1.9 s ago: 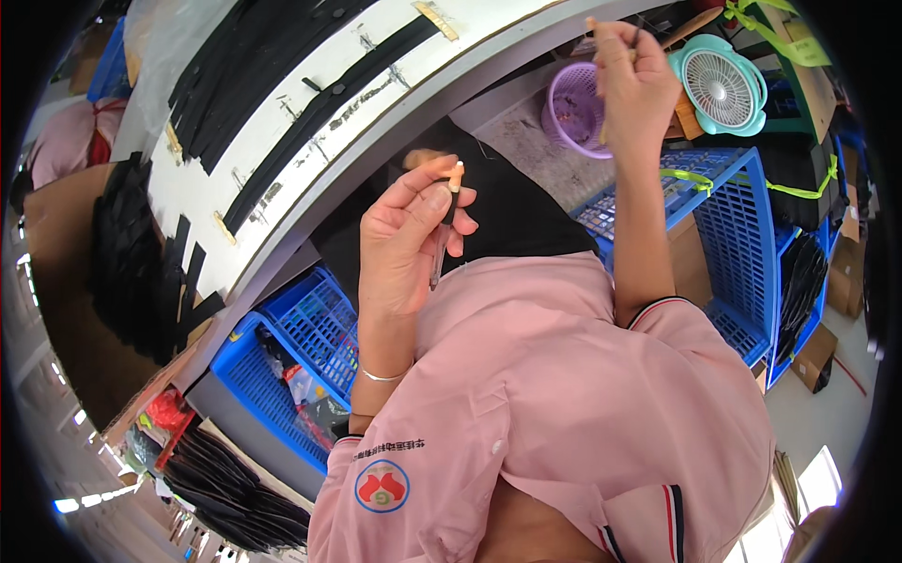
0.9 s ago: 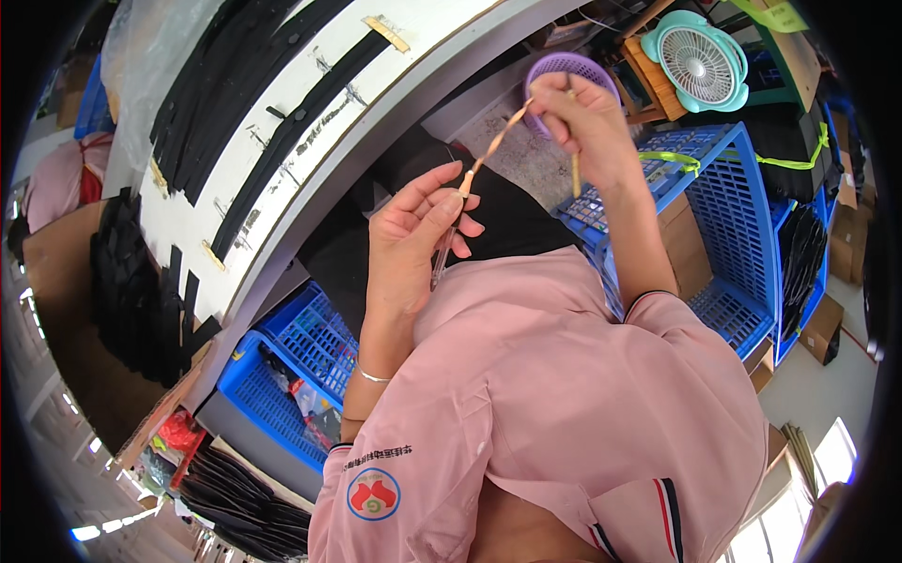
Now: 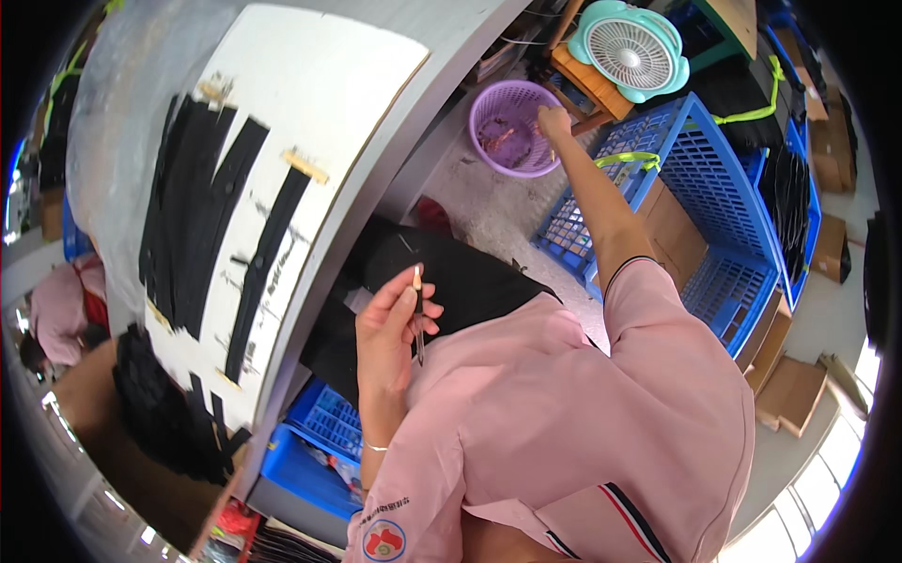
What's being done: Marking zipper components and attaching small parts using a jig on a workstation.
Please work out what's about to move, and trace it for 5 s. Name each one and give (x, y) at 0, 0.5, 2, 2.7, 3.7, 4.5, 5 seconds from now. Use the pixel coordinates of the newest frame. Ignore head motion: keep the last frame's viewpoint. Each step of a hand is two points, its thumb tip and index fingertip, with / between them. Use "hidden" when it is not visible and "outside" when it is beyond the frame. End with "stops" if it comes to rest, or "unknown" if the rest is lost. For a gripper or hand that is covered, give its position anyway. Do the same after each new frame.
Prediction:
white marking pencil in clear pen barrel: (419, 312) (427, 298) (304, 226) (258, 208) (359, 190) (238, 295) (230, 312)
black zipper: (264, 260) (264, 260) (264, 260) (217, 241) stops
black zipper: (220, 425) (220, 425) (220, 425) (212, 416) (247, 297) (240, 321) (233, 330)
left hand: (411, 289)/(419, 266) (420, 278)/(427, 260) (231, 382)/(213, 372) (219, 379)/(212, 377) (277, 340)/(245, 330) (272, 348)/(242, 343) (273, 344)/(236, 346)
right hand: (536, 106)/(538, 116) (520, 53)/(518, 54) (286, 235)/(277, 226) (251, 219)/(224, 213) (344, 187)/(309, 178) (232, 319)/(230, 313) (234, 337)/(233, 331)

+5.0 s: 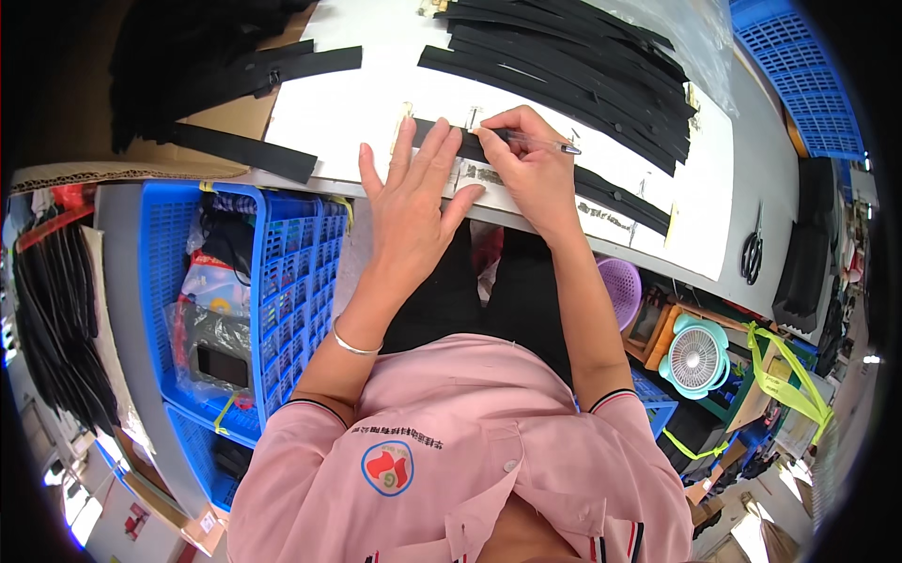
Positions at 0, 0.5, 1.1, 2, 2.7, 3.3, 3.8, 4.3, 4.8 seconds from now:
white marking pencil in clear pen barrel: (528, 138) (526, 141) (530, 157) (611, 181) (607, 191) (686, 228) (668, 214) stops
black zipper: (543, 163) (544, 165) (553, 170) (557, 173) (557, 175) (554, 170) (552, 172) (545, 172) (537, 167)
left hand: (474, 190)/(455, 135) (473, 191)/(454, 136) (465, 191)/(452, 135) (548, 187)/(551, 171) (547, 181)/(553, 171) (543, 180)/(546, 171) (609, 206)/(616, 198) (615, 207)/(621, 200) (608, 211)/(621, 196)
right hand: (482, 137)/(485, 133) (485, 139)/(487, 134) (488, 158)/(493, 158) (577, 167)/(580, 168) (573, 182)/(576, 185) (661, 202)/(657, 205) (644, 197)/(644, 199) (645, 203)/(646, 204) (641, 207)/(639, 210)

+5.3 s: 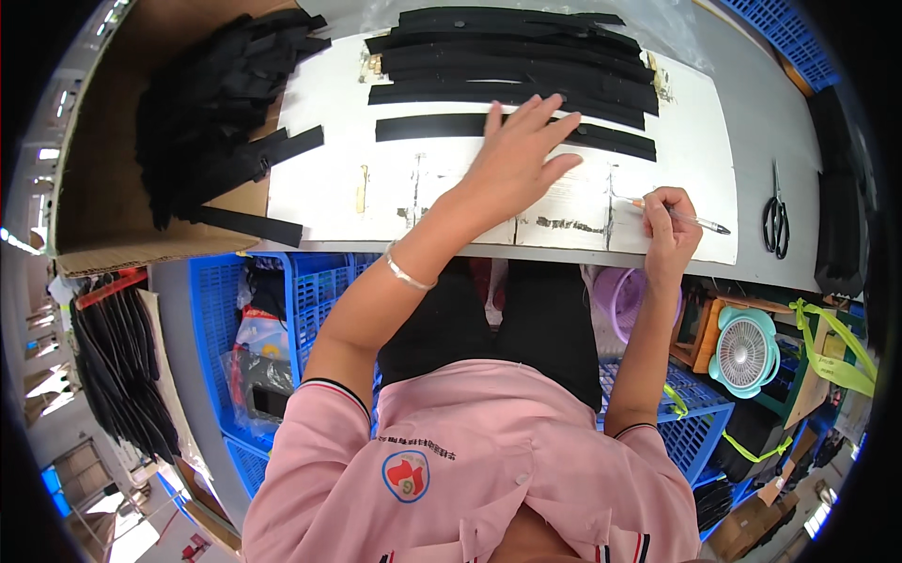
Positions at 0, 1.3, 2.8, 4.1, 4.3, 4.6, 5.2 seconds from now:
white marking pencil in clear pen barrel: (679, 215) (676, 207) (632, 249) (469, 183) (472, 187) (578, 188) (569, 187)
black zipper: (261, 159) (274, 164) (494, 201) stops
left hand: (566, 160)/(567, 120) (332, 138)/(324, 136) (431, 227)/(415, 187) (446, 230)/(417, 187) (443, 229)/(413, 187) (438, 228)/(411, 186) (467, 222)/(454, 185)
right hand: (650, 198)/(648, 202) (646, 188)/(644, 190) (601, 213)/(602, 185) (435, 195)/(441, 197) (440, 197)/(443, 198) (532, 179)/(534, 183) (531, 182)/(536, 185)

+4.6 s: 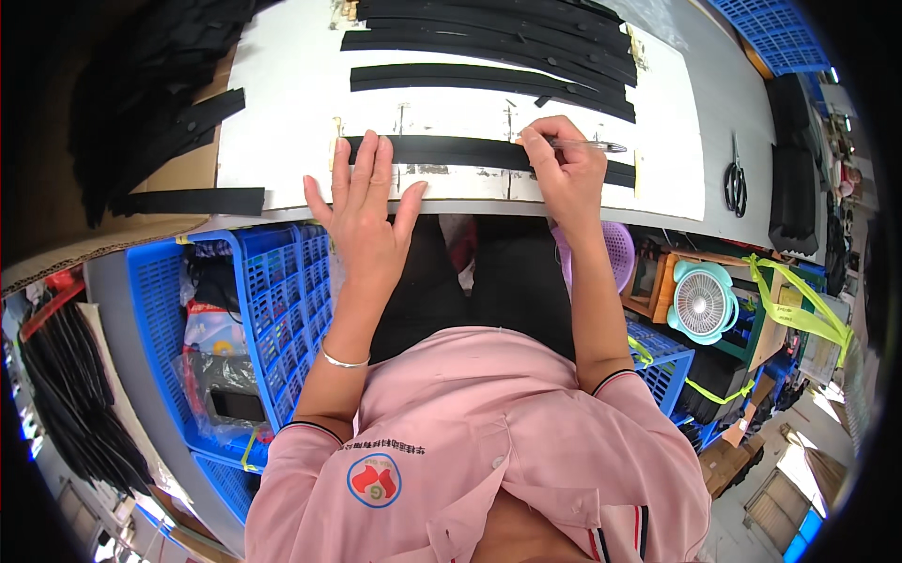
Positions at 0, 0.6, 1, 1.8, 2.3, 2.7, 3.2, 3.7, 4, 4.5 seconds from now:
white marking pencil in clear pen barrel: (571, 144) (558, 143) (564, 151) (657, 166) (626, 161) (629, 167) (627, 168) (667, 184) (664, 176) (661, 174)
black zipper: (493, 152) (492, 152) (498, 156) (483, 152) (475, 155) (472, 156) (478, 153) (495, 110) (488, 73) (494, 76)
left hand: (416, 187)/(388, 141) (452, 178)/(440, 138) (494, 164)/(494, 156) (486, 164)/(487, 158) (578, 172)/(581, 163) (575, 171)/(579, 162) (578, 171)/(579, 162) (575, 154)/(577, 120) (502, 126)/(529, 86) (247, 180)/(245, 165)
right hand: (524, 134)/(524, 138) (518, 137)/(523, 141) (524, 142)/(527, 147) (618, 148)/(610, 151) (602, 148)/(597, 154) (601, 159)/(596, 165) (599, 164)/(594, 168) (642, 165)/(632, 167) (638, 156)/(627, 158) (631, 154)/(623, 156)

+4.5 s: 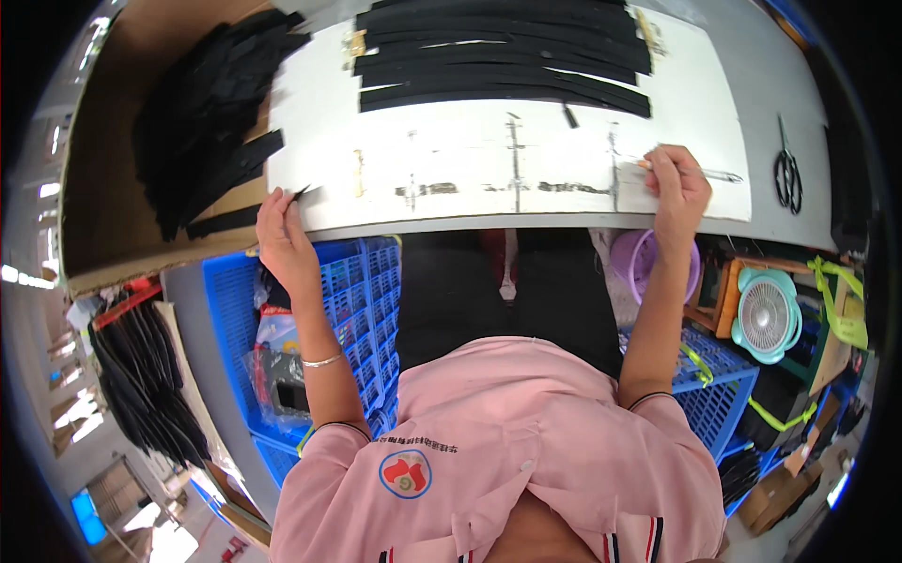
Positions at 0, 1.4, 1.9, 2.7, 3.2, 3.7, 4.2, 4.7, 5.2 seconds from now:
white marking pencil in clear pen barrel: (691, 170) (663, 160) (649, 160) (668, 167) (578, 133) (559, 139) (561, 144) (578, 141) (451, 124)
black zipper: (247, 215) (512, 167) (509, 169) (512, 165) (509, 166) (506, 166) (503, 166) (506, 164) (499, 166)
left hand: (293, 206)/(291, 194) (562, 204)/(571, 167) (565, 204)/(572, 168) (513, 206)/(513, 166) (499, 206)/(499, 169) (504, 206)/(499, 171) (501, 208)/(495, 168) (436, 212)/(407, 171) (441, 210)/(410, 169)
right hand: (655, 152)/(647, 154) (624, 155)/(625, 155) (618, 153)/(616, 149) (627, 164)/(619, 169) (535, 137)/(532, 139) (519, 140)/(524, 140) (524, 156)/(522, 158) (535, 147)/(530, 153) (414, 146)/(423, 145)

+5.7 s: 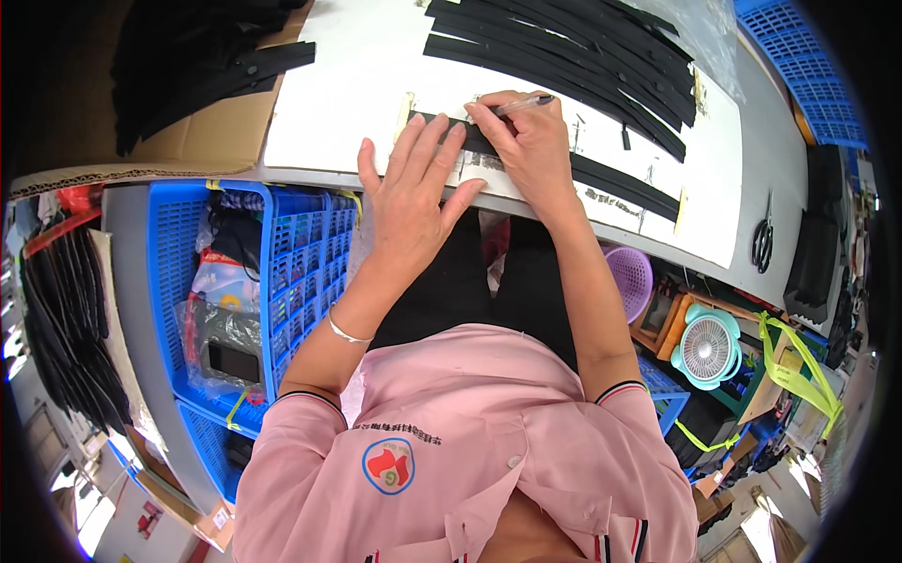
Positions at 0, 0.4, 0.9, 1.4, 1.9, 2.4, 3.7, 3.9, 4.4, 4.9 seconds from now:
white marking pencil in clear pen barrel: (507, 108) (500, 122) (544, 203) (589, 135) (589, 134) (587, 137) (586, 129) (577, 124) (582, 170) (582, 169)
black zipper: (552, 160) (555, 158) (553, 155) (583, 78) stops
bunch of black zippers: hidden hidden outside outside outside (231, 18) (236, 81) (223, 81) (228, 78) (228, 87)
left hand: (475, 185)/(458, 133) (471, 184)/(454, 134) (476, 183)/(458, 130) outside outside outside (243, 28)/(234, 49) (236, 29)/(230, 34) (341, 92)/(332, 54) (318, 35)/(299, 37)
right hand: (471, 112)/(477, 113) (462, 135)/(469, 135) (523, 180)/(517, 152) (576, 116)/(578, 85) (574, 124)/(578, 90) (571, 126)/(576, 91) (575, 123)/(575, 89) (575, 121)/(571, 84) (569, 160)/(577, 125) (567, 160)/(576, 125)

